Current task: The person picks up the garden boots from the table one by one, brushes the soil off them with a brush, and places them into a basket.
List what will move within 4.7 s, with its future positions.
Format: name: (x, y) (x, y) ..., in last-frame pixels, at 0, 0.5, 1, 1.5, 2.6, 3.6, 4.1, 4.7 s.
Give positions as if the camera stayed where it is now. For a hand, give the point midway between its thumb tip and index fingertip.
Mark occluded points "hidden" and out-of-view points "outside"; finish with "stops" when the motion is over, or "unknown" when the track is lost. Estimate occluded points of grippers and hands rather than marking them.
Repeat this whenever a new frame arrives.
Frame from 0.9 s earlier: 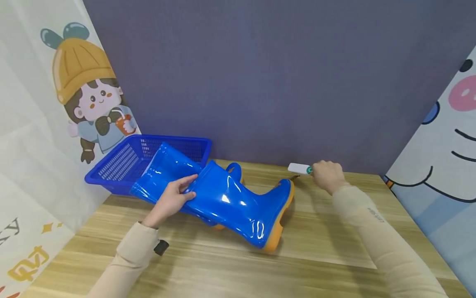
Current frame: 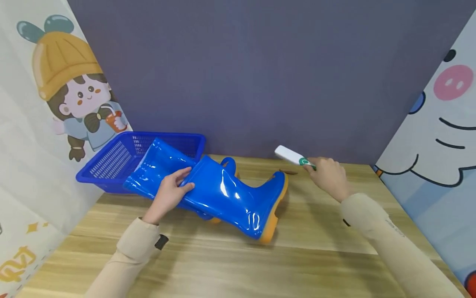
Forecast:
blue rubber boot with orange sole: (234, 199) (246, 196) (262, 186) (260, 185) (263, 188) (269, 193) stops
blue rubber boot with orange sole: (164, 168) (164, 168) (164, 168) (164, 168) (192, 164) (214, 166) stops
white brush with green handle: (295, 158) (298, 180) (317, 186) (320, 195) (307, 205) (311, 207) (310, 207) (307, 212)
left hand: (193, 176) (216, 160) (264, 140) (257, 135) (267, 144) (279, 149) (275, 149) (275, 149)
right hand: (308, 164) (311, 188) (331, 195) (335, 204) (320, 215) (323, 217) (323, 218) (319, 225)

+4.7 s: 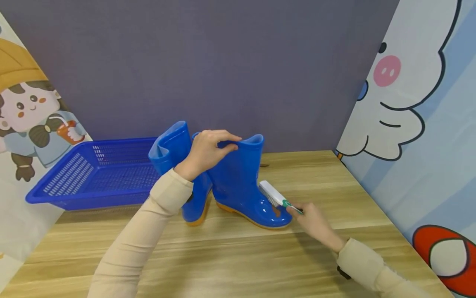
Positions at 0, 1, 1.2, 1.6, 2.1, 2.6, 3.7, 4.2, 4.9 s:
white brush with green handle: (279, 198) (290, 201) (277, 195) (280, 208) (290, 216) (279, 191) (302, 203) (283, 196) (302, 205)
right hand: (290, 209) (302, 212) (287, 208) (292, 221) (304, 227) (290, 204) (314, 213) (295, 208) (316, 214)

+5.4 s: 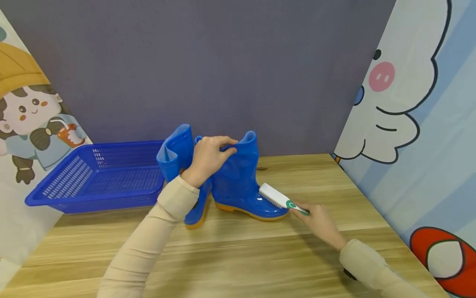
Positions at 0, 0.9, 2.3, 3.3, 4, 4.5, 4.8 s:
white brush with green handle: (283, 200) (304, 210) (308, 210) (293, 196) (292, 185) (299, 184) (302, 184)
right hand: (294, 208) (317, 220) (320, 217) (305, 203) (303, 192) (312, 191) (314, 191)

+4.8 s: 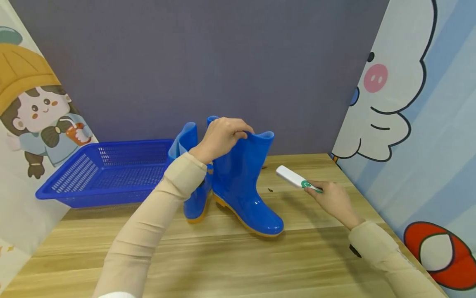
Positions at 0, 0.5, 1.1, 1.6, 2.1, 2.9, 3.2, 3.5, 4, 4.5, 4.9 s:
blue rubber boot with orange sole: (240, 180) (247, 187) (246, 190) (240, 190) (239, 191) (237, 188) (237, 182) (236, 186) stops
white brush with green handle: (298, 180) (294, 185) (287, 186) (287, 187) (282, 188) (272, 184) (279, 179) (281, 182) (281, 182) (283, 162) (254, 143)
left hand: (252, 132) (241, 141) (253, 149) (244, 150) (237, 149) (220, 144) (228, 138) (230, 144) (237, 137) (230, 138) (231, 138)
right hand: (310, 187) (306, 191) (299, 193) (298, 194) (293, 194) (283, 190) (289, 186) (291, 190) (290, 189) (291, 171) (261, 153)

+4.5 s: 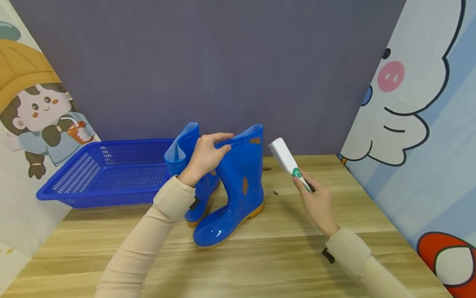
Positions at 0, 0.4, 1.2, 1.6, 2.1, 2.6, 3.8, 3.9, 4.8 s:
white brush with green handle: (291, 166) (260, 146) (262, 147) (256, 149) (250, 147) (253, 148) (267, 151) (270, 151) (259, 150)
right hand: (299, 175) (267, 157) (269, 157) (264, 158) (257, 156) (260, 157) (274, 160) (276, 160) (266, 162)

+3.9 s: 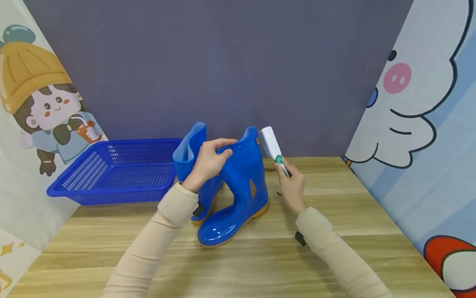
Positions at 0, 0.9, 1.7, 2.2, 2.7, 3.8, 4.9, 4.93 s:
white brush with green handle: (275, 151) (264, 150) (283, 151) (266, 153) (272, 148) (280, 157) (284, 179) (284, 179)
left hand: (236, 145) (240, 144) (238, 145) (240, 144) (239, 145) (241, 144) (234, 161) (233, 161)
right hand: (281, 161) (271, 162) (288, 161) (274, 163) (278, 158) (287, 166) (295, 189) (294, 189)

